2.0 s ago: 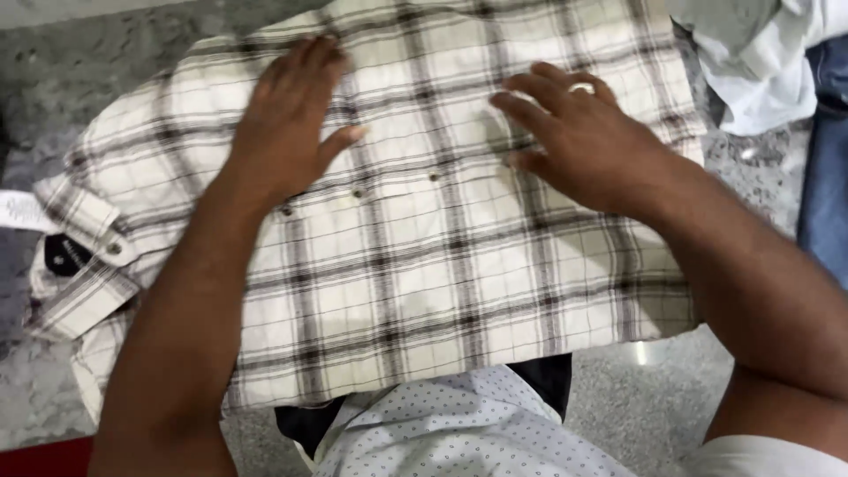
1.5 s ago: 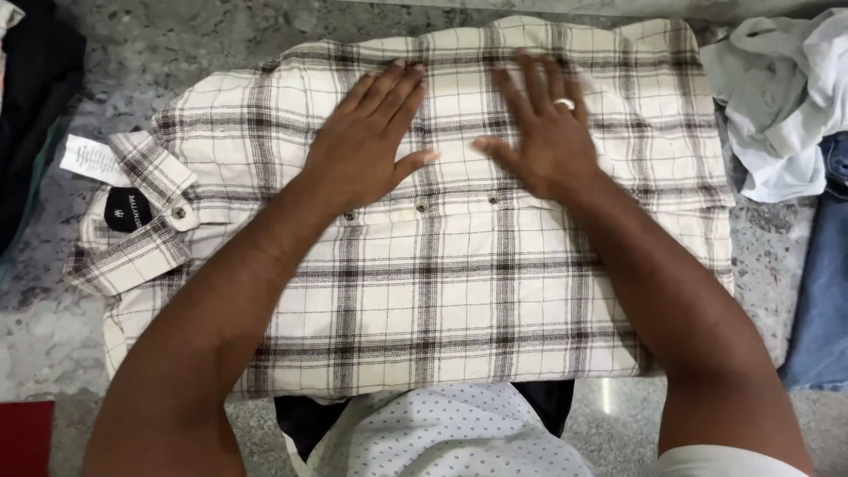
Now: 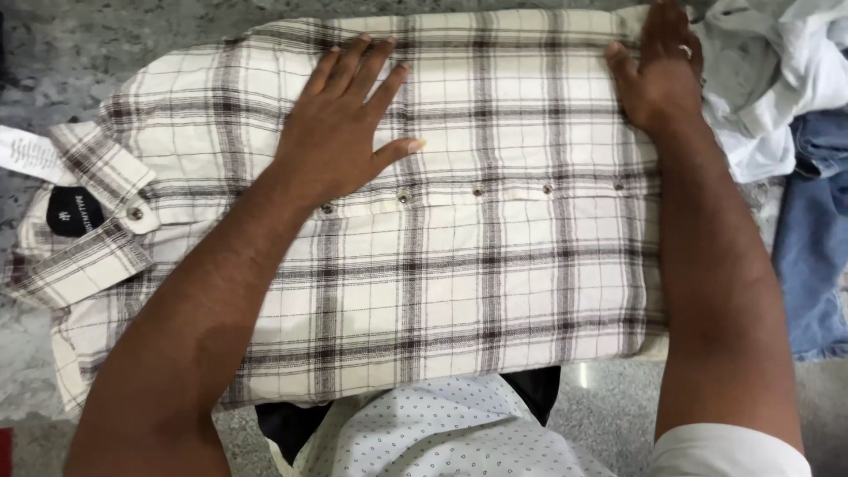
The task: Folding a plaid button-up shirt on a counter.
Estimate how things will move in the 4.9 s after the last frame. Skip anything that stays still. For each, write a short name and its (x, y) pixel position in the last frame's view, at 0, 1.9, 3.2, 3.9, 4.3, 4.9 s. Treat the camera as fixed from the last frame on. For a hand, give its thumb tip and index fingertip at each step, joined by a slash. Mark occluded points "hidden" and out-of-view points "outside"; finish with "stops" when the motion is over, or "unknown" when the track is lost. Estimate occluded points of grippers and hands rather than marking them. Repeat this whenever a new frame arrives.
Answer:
cream and brown plaid button-up shirt: (404, 199) hidden (397, 201) (397, 201) (410, 195) (404, 229)
left hand: (420, 146)/(400, 63) (415, 149)/(395, 71) (409, 147)/(389, 67) (362, 228)/(319, 224) (348, 201)/(309, 232) (371, 239)/(365, 216)

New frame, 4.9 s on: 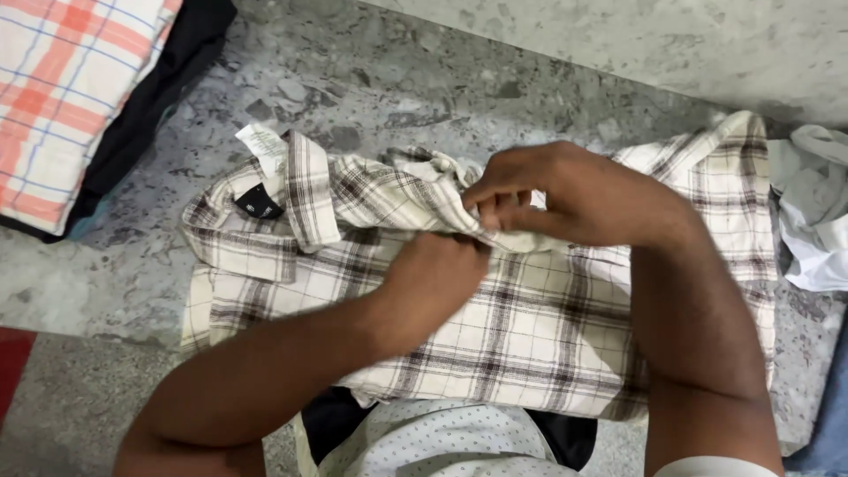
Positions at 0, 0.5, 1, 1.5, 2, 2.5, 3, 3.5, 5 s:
cream and brown plaid button-up shirt: (506, 258) (505, 264) (500, 257) (498, 248) (496, 240) (490, 236) stops
left hand: (477, 259)/(474, 238) (445, 180)/(408, 162) (442, 162)/(431, 153) (447, 157)/(449, 101) (431, 148)/(429, 133) (433, 167)/(424, 118) (421, 127)/(414, 126) (412, 134)/(409, 116) (415, 86)/(418, 70)
right hand: (491, 241)/(465, 211) (482, 169)/(476, 147) (457, 174)/(442, 117) (510, 102)/(508, 91) (536, 71)/(549, 50) (548, 70)/(542, 44) (531, 68)/(532, 53) (512, 88)/(522, 22) (445, 129)/(457, 77)

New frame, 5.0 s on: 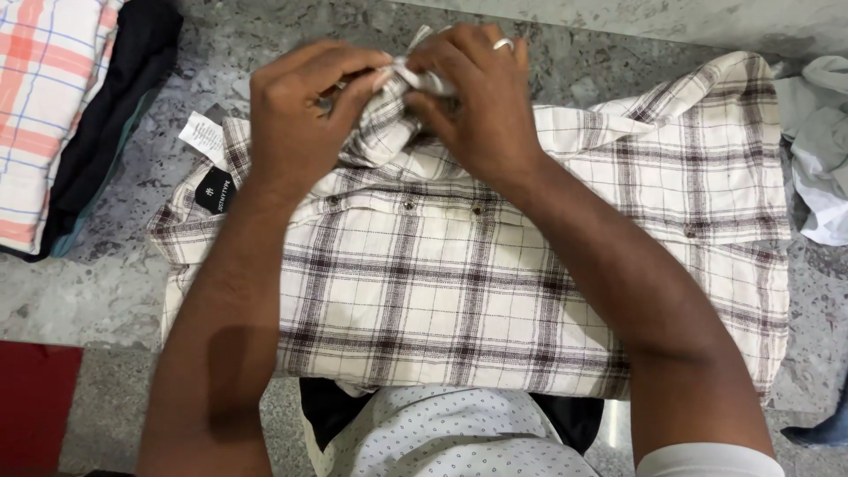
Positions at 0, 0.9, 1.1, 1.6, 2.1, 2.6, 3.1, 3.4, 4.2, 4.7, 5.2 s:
cream and brown plaid button-up shirt: (474, 217) (486, 214) (491, 210) (492, 218) (493, 219) (472, 218) stops
left hand: (370, 67)/(370, 50) (256, 32)/(242, 33) (237, 23)/(223, 20) (231, 50)/(213, 52) (280, 45)/(305, 15) (397, 55)/(421, 20) (403, 74)/(385, 22) (414, 81)/(373, 21) (442, 111)/(445, 62) stops
right hand: (413, 109)/(415, 52) outside (348, 15)/outside (325, 46)/outside (409, 13)/(385, 0) (493, 89)/(502, 39) (489, 132)/(507, 68) (526, 110)/(545, 53) (739, 66)/(769, 62) (763, 80)/(773, 87) (760, 89)/(747, 62)

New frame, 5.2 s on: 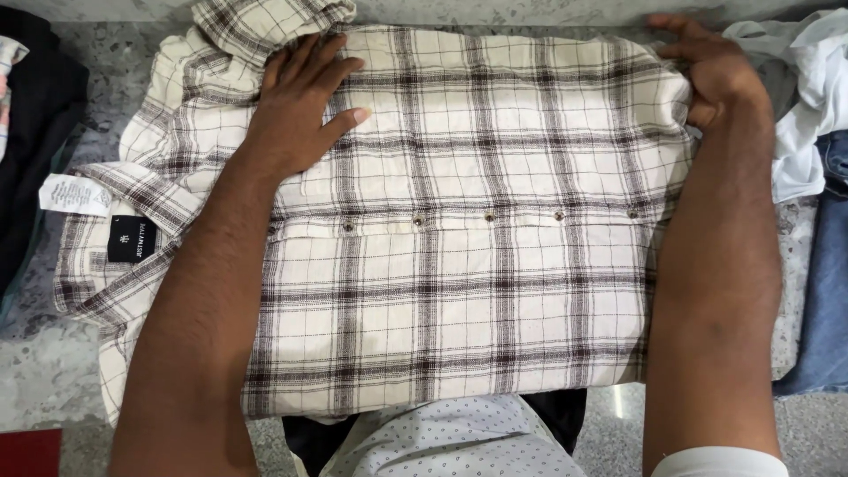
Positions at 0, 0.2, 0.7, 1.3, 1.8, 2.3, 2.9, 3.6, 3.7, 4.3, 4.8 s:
left hand: (363, 115)/(356, 63) (364, 115)/(357, 63) (367, 115)/(355, 61) (367, 118)/(348, 61) (388, 132)/(385, 76) (394, 141)/(364, 65) (394, 142)/(362, 63) (397, 142)/(361, 66) (396, 143)/(360, 67) (395, 140)/(363, 63) (425, 282)/(413, 205)
right hand: (668, 47)/(652, 23) (693, 27)/(663, 13) (700, 29)/(704, 8) (682, 48)/(692, 22) (419, 127)/(406, 79) (481, 124)/(508, 50) (611, 84)/(665, 33) (447, 162)/(478, 83) (466, 157)/(497, 80) (607, 106)/(662, 56) (445, 287)/(460, 192)

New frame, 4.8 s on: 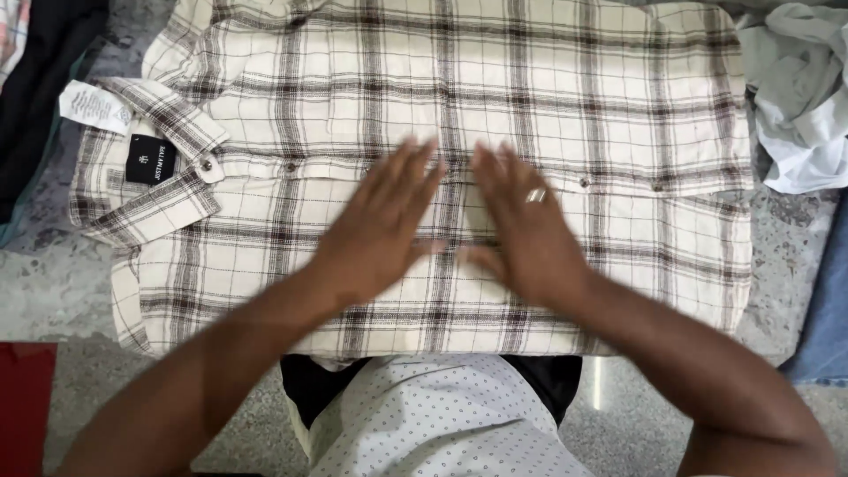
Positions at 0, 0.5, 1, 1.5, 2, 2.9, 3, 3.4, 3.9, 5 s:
cream and brown plaid button-up shirt: (448, 172) (448, 172) (448, 172) (417, 138) (419, 119) (432, 121) stops
left hand: (443, 238)/(440, 157) (432, 280)/(410, 186) (405, 269)/(383, 181) (367, 195)/(340, 106) (369, 200)/(344, 110) (379, 213)/(350, 122) (396, 209)/(368, 117) (414, 221)/(369, 138) (210, 162)/(229, 108) (340, 200)/(314, 109)
right hand: (462, 247)/(490, 148) (518, 285)/(537, 191) (575, 246)/(611, 164) (552, 158)/(588, 84) (529, 158)/(572, 82) (613, 124)/(680, 68) (553, 144)/(613, 69) (420, 226)/(432, 131) (326, 250)/(274, 201) (442, 206)/(451, 119)

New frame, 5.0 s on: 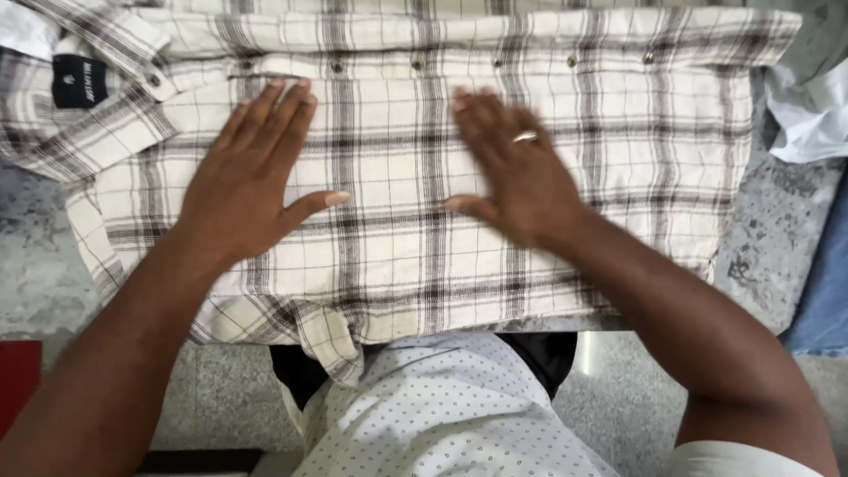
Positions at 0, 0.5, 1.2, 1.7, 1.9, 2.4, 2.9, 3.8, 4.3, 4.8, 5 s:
cream and brown plaid button-up shirt: (419, 122) (419, 122) (419, 122) (419, 122) (419, 122) (419, 122) (419, 122) (419, 122) (430, 125) (429, 131) (422, 142)
left hand: (338, 203)/(306, 102) (331, 201)/(291, 102) (419, 235)/(410, 125) (508, 209)/(524, 114) (571, 208)/(599, 127) (584, 212)/(607, 127) (625, 241)/(647, 143) (412, 206)/(410, 94) (361, 194)/(346, 94) (302, 192)/(251, 92) (289, 219)/(246, 124)
right hand: (450, 210)/(459, 112) (573, 146)/(627, 79) (535, 179)/(578, 89) (568, 182)/(621, 108) (562, 204)/(606, 135) (661, 204)/(736, 146) (696, 160)/(734, 101) (552, 240)/(582, 148) (471, 188)/(482, 96) (480, 197)/(501, 110) (473, 230)/(494, 140)

